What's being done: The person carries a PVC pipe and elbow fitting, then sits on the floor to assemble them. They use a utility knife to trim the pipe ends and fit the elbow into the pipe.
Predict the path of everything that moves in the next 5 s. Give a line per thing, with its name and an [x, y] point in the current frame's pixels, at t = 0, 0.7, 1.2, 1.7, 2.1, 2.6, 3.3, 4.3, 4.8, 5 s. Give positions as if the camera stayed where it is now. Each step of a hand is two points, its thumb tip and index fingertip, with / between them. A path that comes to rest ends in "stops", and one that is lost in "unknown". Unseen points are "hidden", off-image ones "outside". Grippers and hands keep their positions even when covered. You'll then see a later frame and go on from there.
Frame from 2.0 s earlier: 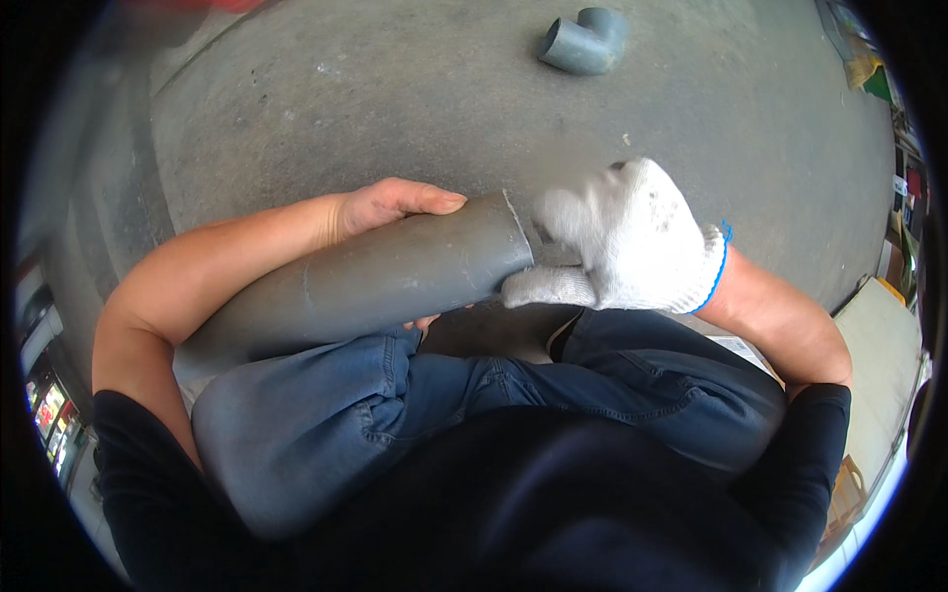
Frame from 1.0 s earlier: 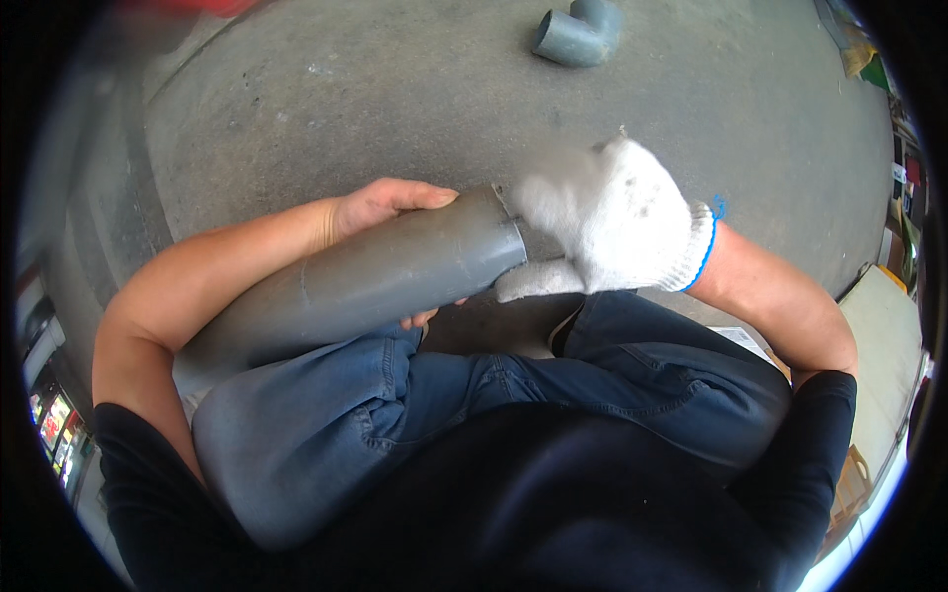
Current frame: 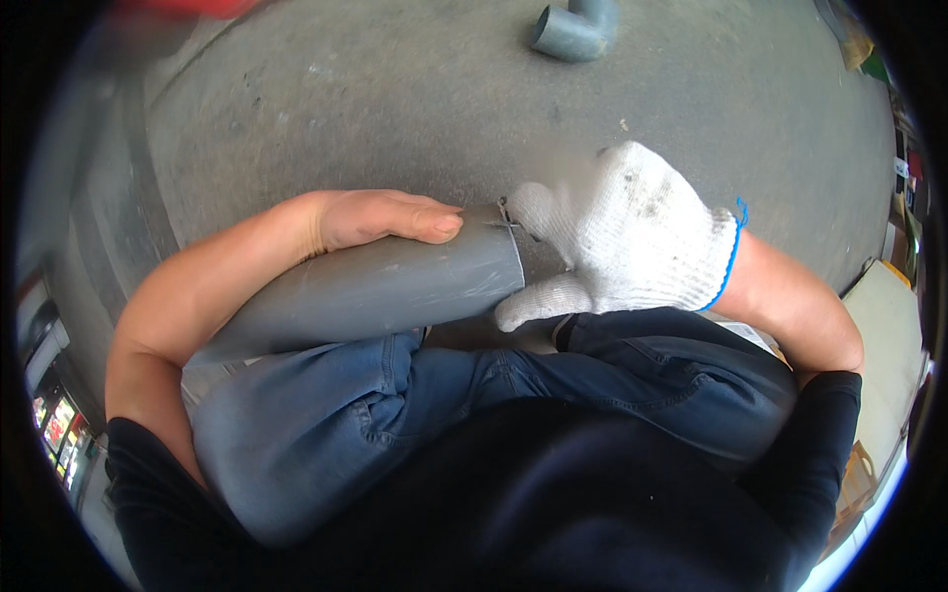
long gray PVC pipe: [363, 292] [359, 290] [355, 285] [354, 279] [354, 279] [357, 286] [355, 281] [455, 205] [460, 198] [464, 196]
white utility knife: [536, 249] [514, 258] [507, 253] [496, 238] [494, 232] [507, 252] hidden hidden hidden hidden
left hand: [437, 219]/[460, 239] [445, 200]/[471, 251] [438, 181]/[471, 250] [424, 171]/[457, 263] [426, 165]/[466, 254] [425, 179]/[472, 248] [418, 204]/[475, 246] [443, 247]/[469, 159] [453, 239]/[482, 152] [451, 228]/[487, 142]
right hand: [520, 310]/[551, 226] [515, 298]/[547, 237] [507, 289]/[539, 225] [500, 264]/[526, 196] [492, 259]/[532, 202] [516, 288]/[534, 218] [508, 276]/[529, 205] [498, 244]/[526, 180] [501, 239]/[520, 185] [502, 221]/[526, 165]

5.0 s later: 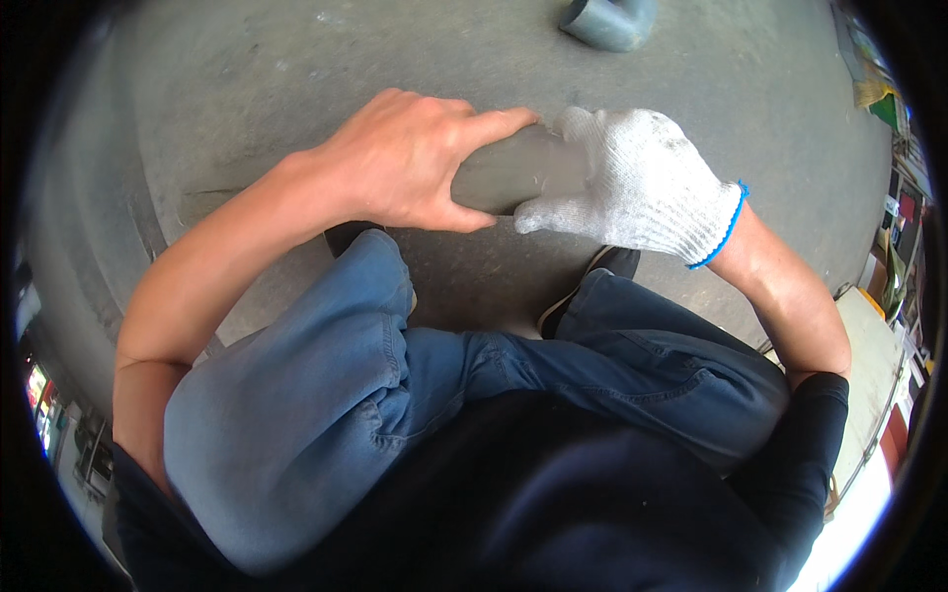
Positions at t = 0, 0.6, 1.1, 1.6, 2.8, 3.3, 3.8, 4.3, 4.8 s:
long gray PVC pipe: [486, 175] [266, 161] [250, 167] [466, 91] outside [517, 11] [536, 58] [563, 38] [562, 66]
gray PVC elbow fitting: [613, 21] [613, 21] [613, 21] [613, 21] outside [824, 14] hidden hidden hidden
left hand: [465, 211]/[522, 116] [467, 211]/[521, 118] [463, 198]/[508, 102] [453, 129]/[479, 46] outside [726, 49]/outside [748, 66]/outside [801, 72]/outside unknown
right hand: [535, 211]/[567, 150] [532, 206]/[572, 149] [528, 181]/[566, 152] [589, 124]/[604, 120] outside unknown

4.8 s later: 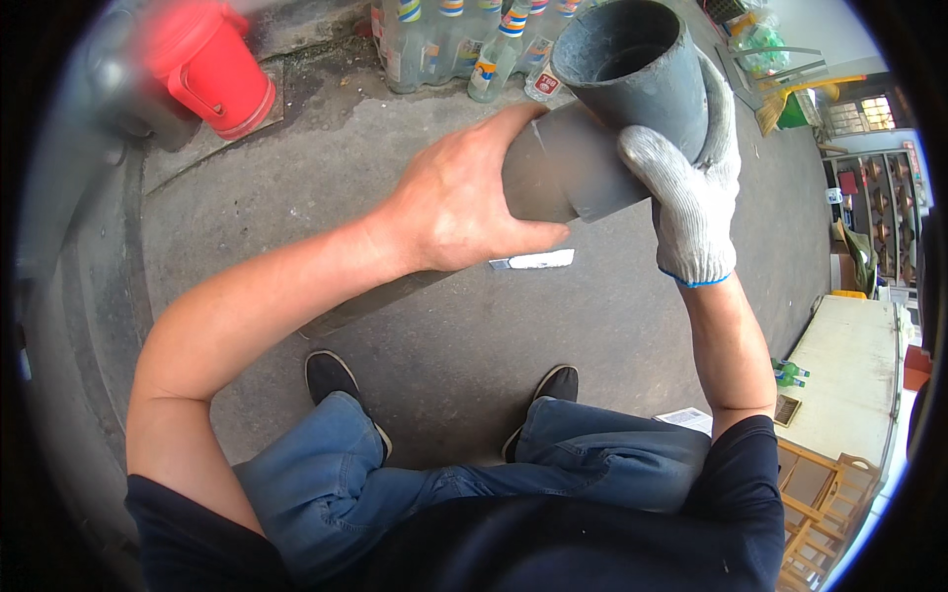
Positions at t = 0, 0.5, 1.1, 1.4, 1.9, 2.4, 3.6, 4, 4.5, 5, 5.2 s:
long gray PVC pipe: [415, 280] [405, 272] [407, 276] [408, 265] [397, 324] [398, 316] stops
gray PVC elbow fitting: [625, 111] [615, 171] [635, 149] [626, 152] [596, 197] [586, 217] [575, 251] stops
left hand: [552, 231]/[537, 110] [531, 222]/[519, 104] [547, 228]/[530, 96] [548, 214]/[533, 98] [536, 246]/[521, 213] [504, 301]/[506, 231] [499, 314]/[512, 261] [492, 287]/[492, 225] [495, 296]/[499, 241] [491, 300]/[497, 247] [492, 303]/[499, 250]
right hand: [616, 132]/[670, 54] [614, 222]/[621, 85] [601, 211]/[644, 41] [655, 113]/[649, 60] [611, 181]/[589, 177] [607, 204]/[587, 181] [573, 260]/[582, 203] [567, 219]/[564, 219] [579, 227]/[564, 206] [584, 229]/[564, 210] [583, 239]/[564, 217]

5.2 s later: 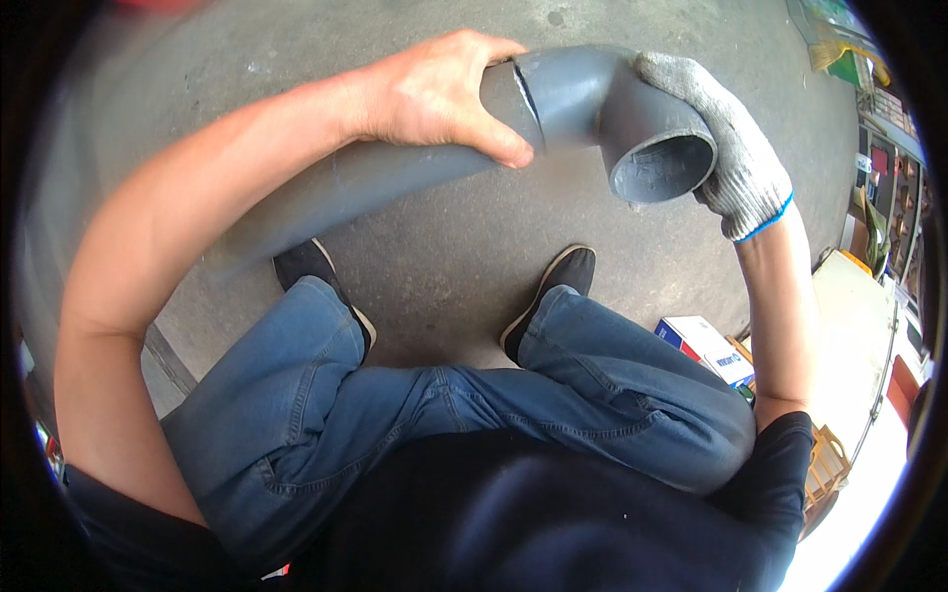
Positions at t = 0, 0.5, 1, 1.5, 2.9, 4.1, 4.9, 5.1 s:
long gray PVC pipe: [370, 175] [366, 191] [347, 205] [344, 240] [438, 259] [332, 307] [341, 304] [341, 309]
gray PVC elbow fitting: [619, 104] [608, 117] [600, 119] [586, 141] [586, 229] [590, 244] [591, 252] [594, 259]
left hand: [512, 158]/[522, 90] [518, 170]/[525, 69] [483, 188]/[493, 110] [478, 210]/[478, 123] [435, 334]/[484, 194] [425, 348]/[512, 206] [437, 348]/[509, 237] [442, 352]/[513, 232]
right hand: [650, 91]/[621, 60] [629, 100]/[613, 76] [629, 116]/[606, 75] [600, 118]/[592, 100] [618, 356]/[575, 140] [615, 365]/[594, 130] [611, 383]/[595, 150] [612, 377]/[593, 158]

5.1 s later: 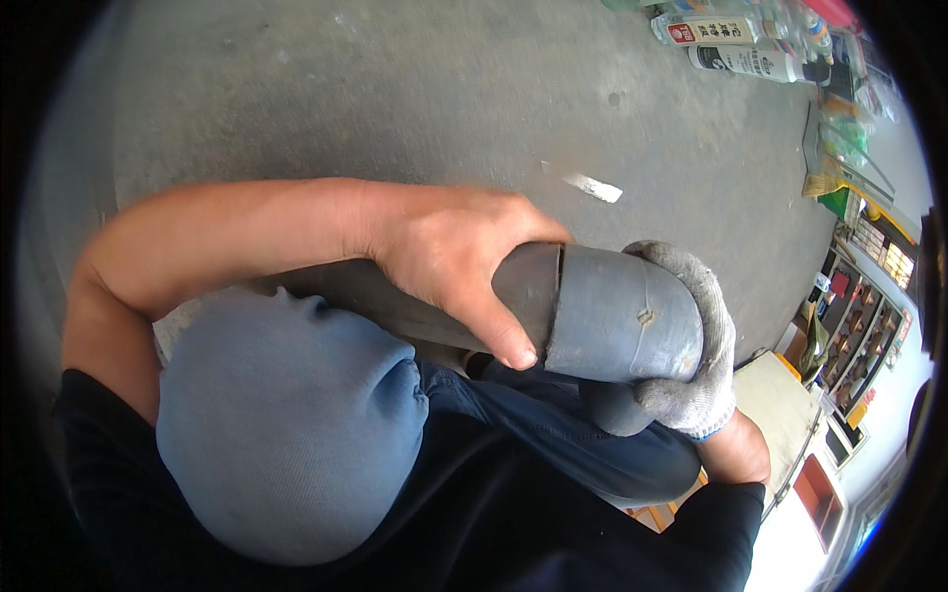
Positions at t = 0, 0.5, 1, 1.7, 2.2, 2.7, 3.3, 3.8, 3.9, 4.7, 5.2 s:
long gray PVC pipe: [400, 306] [390, 282] [390, 290] [377, 293] [503, 272] [504, 276] [546, 225] [382, 225] [457, 287] [328, 68] outside
gray PVC elbow fitting: [627, 326] [632, 313] [622, 317] [620, 286] [646, 292] [648, 294] [648, 226] [625, 221] [614, 297] hidden hidden
left hand: [511, 369]/[559, 283] [481, 347]/[537, 286] [490, 359]/[539, 293] [484, 344]/[543, 255] [484, 369]/[539, 238] [492, 361]/[546, 234] [501, 270]/[536, 144] [440, 281]/[505, 181] [420, 354]/[515, 251] [642, 54]/outside unknown
right hand: [620, 407]/[643, 256] [626, 416]/[649, 239] [611, 423]/[641, 244] [591, 426]/[662, 164] [608, 419]/[684, 223] [604, 412]/[685, 230] [612, 316]/[688, 154] [613, 272]/[671, 153] [628, 323]/[649, 236] [796, 102]/[812, 40] [541, 261]/[597, 140]

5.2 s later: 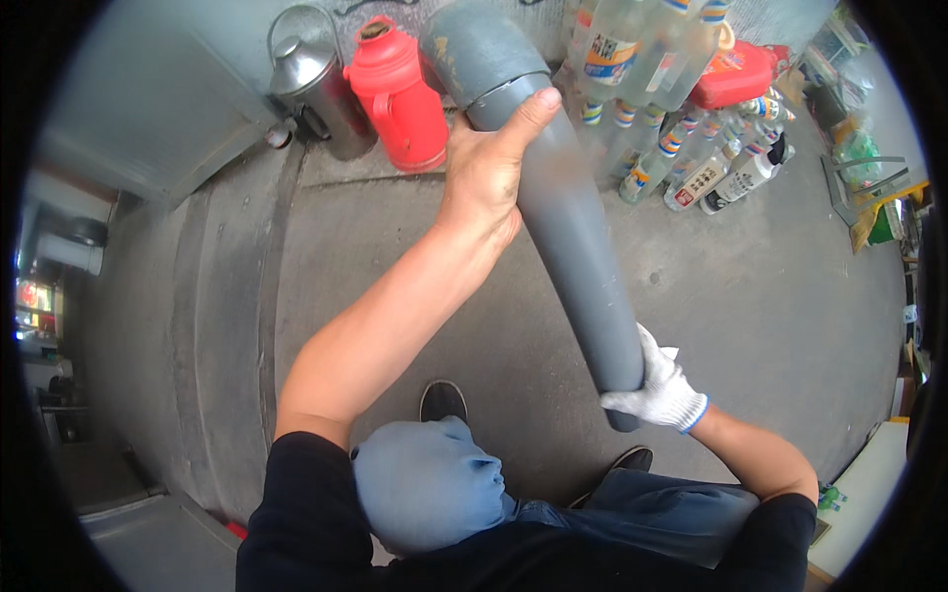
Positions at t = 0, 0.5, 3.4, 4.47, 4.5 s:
long gray PVC pipe: [575, 244] [617, 324] [516, 224] [583, 367] [581, 367]
gray PVC elbow fitting: [477, 52] [469, 219] [486, 268] [456, 324] [457, 322]
left hand: [554, 98]/[527, 92] [515, 219]/[515, 218] [501, 279]/[488, 230] [448, 282]/[457, 293] [449, 279]/[459, 292]
right hand: [602, 406]/[625, 318] [715, 431]/[712, 373] [809, 350]/[833, 292] [734, 427]/[728, 408] [724, 439]/[721, 411]

